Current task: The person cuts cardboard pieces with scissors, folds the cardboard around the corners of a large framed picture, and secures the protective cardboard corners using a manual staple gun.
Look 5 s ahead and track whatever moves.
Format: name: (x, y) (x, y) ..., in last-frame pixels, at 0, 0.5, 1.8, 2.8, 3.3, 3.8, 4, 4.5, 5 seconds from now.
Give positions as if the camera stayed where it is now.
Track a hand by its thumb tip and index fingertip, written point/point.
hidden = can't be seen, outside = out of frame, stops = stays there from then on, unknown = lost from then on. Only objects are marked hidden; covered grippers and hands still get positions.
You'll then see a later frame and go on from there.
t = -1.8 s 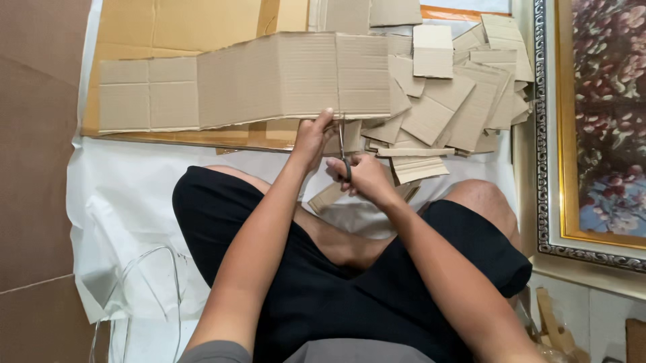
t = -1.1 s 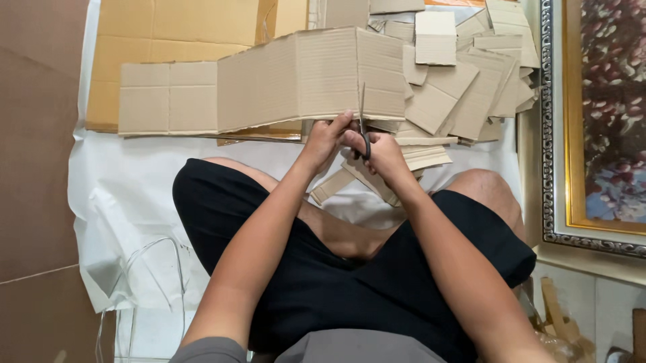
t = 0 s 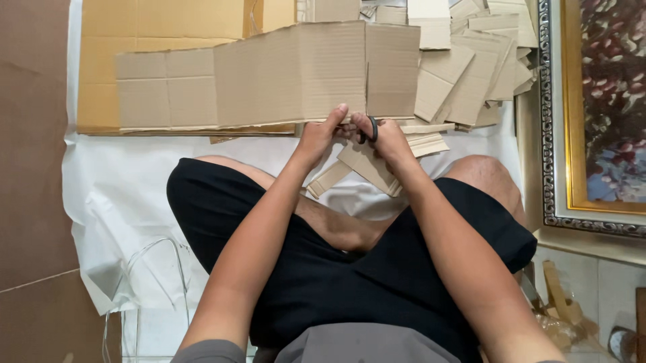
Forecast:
black-handled scissors: (367, 117) (362, 124) (374, 110) (375, 103) (387, 112) (391, 108) (396, 85) (410, 83) (415, 84)
long creased cardboard strip: (268, 81) (250, 81) (259, 80) (261, 92) (258, 79) (265, 79) (268, 87) (278, 91) (253, 69)
left hand: (361, 108)/(358, 118) (334, 91)/(331, 98) (355, 106)/(363, 107) (352, 105)/(365, 106) (343, 103)/(349, 111) (354, 112)/(359, 123) (360, 118)/(361, 126) (374, 132)/(381, 154) (339, 99)/(355, 123)
right hand: (351, 118)/(360, 143) (350, 127)/(350, 147) (358, 124)/(372, 144) (352, 105)/(371, 126) (378, 110)/(379, 138) (384, 101)/(380, 129) (384, 76)/(388, 110) (400, 75)/(399, 105) (401, 87)/(402, 90)

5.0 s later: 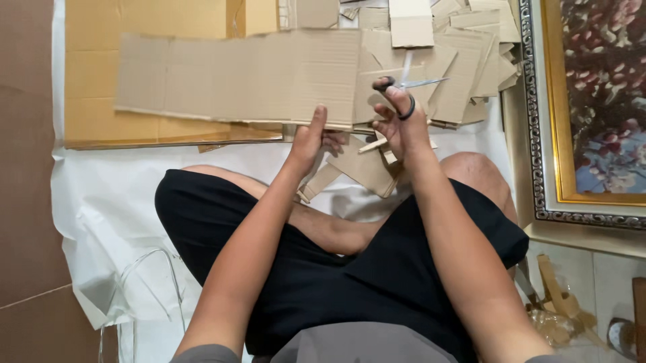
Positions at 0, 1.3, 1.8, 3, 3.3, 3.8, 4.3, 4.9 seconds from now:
black-handled scissors: (401, 87) (385, 101) (357, 130) (345, 128) (340, 130) (347, 126) (354, 123) (343, 128)
long creased cardboard strip: (239, 80) (257, 94) (243, 72) (265, 80) (264, 82) (264, 78) (277, 77) (282, 72)
left hand: (326, 105)/(344, 128) (314, 109)/(333, 123) (308, 91)/(311, 88) (338, 117)/(338, 112) (331, 112)/(332, 110) (339, 117)/(341, 117) (344, 123)/(346, 133) (327, 108)/(332, 111)
right hand: (386, 90)/(389, 94) (361, 103)/(383, 83) (340, 132)/(348, 138) (330, 144)/(344, 158) (325, 142)/(340, 159) (330, 137)/(344, 152) (335, 129)/(343, 148) (328, 133)/(330, 152)

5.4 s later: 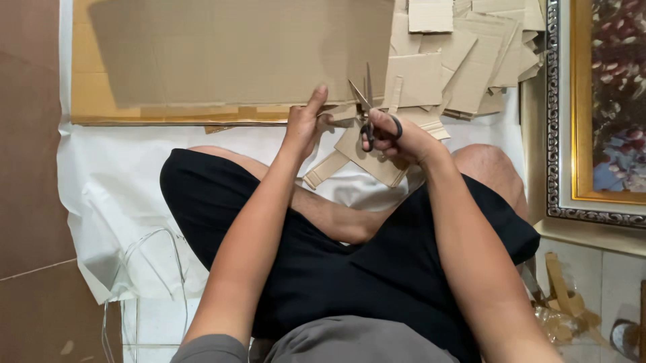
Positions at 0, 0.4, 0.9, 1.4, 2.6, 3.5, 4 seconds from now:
black-handled scissors: (366, 111) (370, 106) (373, 103) (380, 102) (377, 96) (366, 100) (393, 103)
long creased cardboard strip: (247, 50) (286, 62) (288, 64) (293, 58) (287, 68) (268, 60) (284, 65)
left hand: (333, 85)/(335, 95) (354, 101)/(356, 102) (358, 102)/(359, 101) (362, 105)/(361, 104) (350, 92)/(344, 91) (335, 80)/(330, 83) (351, 95)/(342, 93)
right hand: (367, 113)/(367, 139) (349, 117)/(365, 138) (354, 100)/(365, 126) (361, 96)/(372, 125) (357, 91)/(373, 121) (353, 104)/(355, 128) (387, 95)/(383, 127)

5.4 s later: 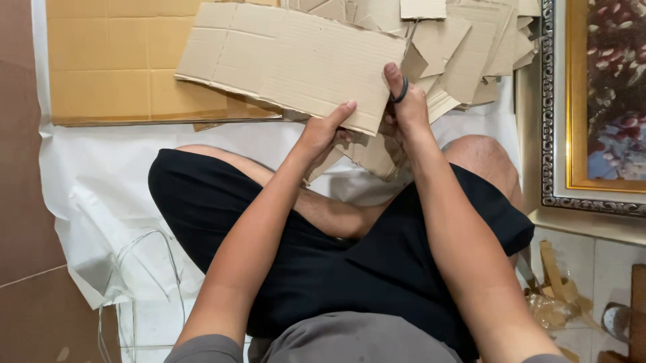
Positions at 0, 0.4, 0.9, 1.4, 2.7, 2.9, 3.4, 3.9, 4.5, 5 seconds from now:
black-handled scissors: (402, 73) (386, 79) (367, 104) (350, 108) (359, 101) (362, 98) (341, 118) (363, 106) (368, 85) (375, 88)
long creased cardboard strip: (293, 64) (275, 58) (256, 52) (275, 47) (286, 48) (284, 50) (253, 51) (260, 47) (291, 60) (293, 62)
left hand: (357, 107)/(358, 108) (352, 94)/(354, 114) (303, 67)/(305, 68) (335, 77)/(333, 72) (348, 95)/(344, 97) (352, 97)/(349, 104) (305, 65)/(303, 65) (333, 79)/(325, 77) (358, 98)/(359, 95) (363, 105)/(356, 137)
right hand: (390, 67)/(389, 99) (358, 84)/(364, 88) (350, 122)/(352, 112) (332, 124)/(347, 134) (338, 108)/(344, 131) (341, 106)/(350, 128) (330, 129)/(335, 146) (359, 111)/(366, 141) (349, 87)/(363, 111) (357, 79)/(370, 107)

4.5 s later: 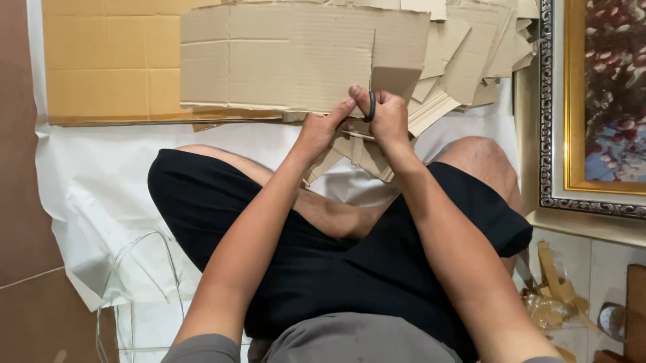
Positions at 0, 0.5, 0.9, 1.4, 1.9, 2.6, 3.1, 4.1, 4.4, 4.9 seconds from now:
black-handled scissors: (371, 85) (378, 87) (391, 83) (398, 75) (409, 72) (400, 70) (349, 112) (343, 110) (355, 111) (347, 109)
long creased cardboard strip: (295, 58) (296, 61) (307, 65) (297, 61) (286, 64) (299, 42) (284, 35) (289, 45) (298, 53) (293, 57)
left hand: (362, 98)/(362, 94) (366, 104)/(359, 137) (371, 116)/(355, 139) (372, 121)/(369, 143) (335, 89)/(346, 113) (326, 78)/(329, 80) (339, 76)/(335, 72) (337, 80)/(333, 80) (350, 99)/(344, 100) (338, 83)/(329, 84)
right hand: (352, 86)/(366, 111) (360, 79)/(373, 107) (370, 80)/(374, 106) (379, 70)/(380, 95) (386, 80)/(380, 89) (371, 85)/(385, 74) (328, 127)/(343, 134) (325, 120)/(345, 137) stops

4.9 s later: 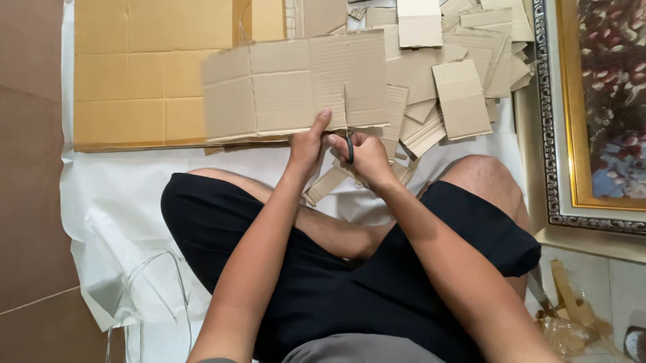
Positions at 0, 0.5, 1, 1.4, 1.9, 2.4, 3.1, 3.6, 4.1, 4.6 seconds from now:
black-handled scissors: (348, 132) (355, 129) (361, 126) (364, 131) (372, 115) (380, 113) (385, 110) (410, 94) (347, 140) (360, 126)
long creased cardboard strip: (297, 86) (300, 92) (268, 71) (297, 73) (305, 84) (301, 93) (305, 93) (325, 86) (301, 61) (306, 66)
left hand: (339, 108)/(332, 109) (347, 114)/(348, 125) (318, 103)/(306, 98) (347, 115)/(333, 117) (361, 124)/(362, 138) (365, 134)/(362, 158) (370, 137)/(358, 164) (340, 116)/(362, 139) (320, 104)/(337, 137) (331, 104)/(343, 141)
right hand: (329, 140)/(344, 158) (334, 132)/(344, 150) (349, 131)/(353, 151) (354, 137)/(364, 165) (352, 120)/(368, 140) (360, 110)/(369, 131) (363, 105)/(378, 131) (381, 102)/(393, 98) (333, 160)/(343, 155) (343, 138)/(355, 149)

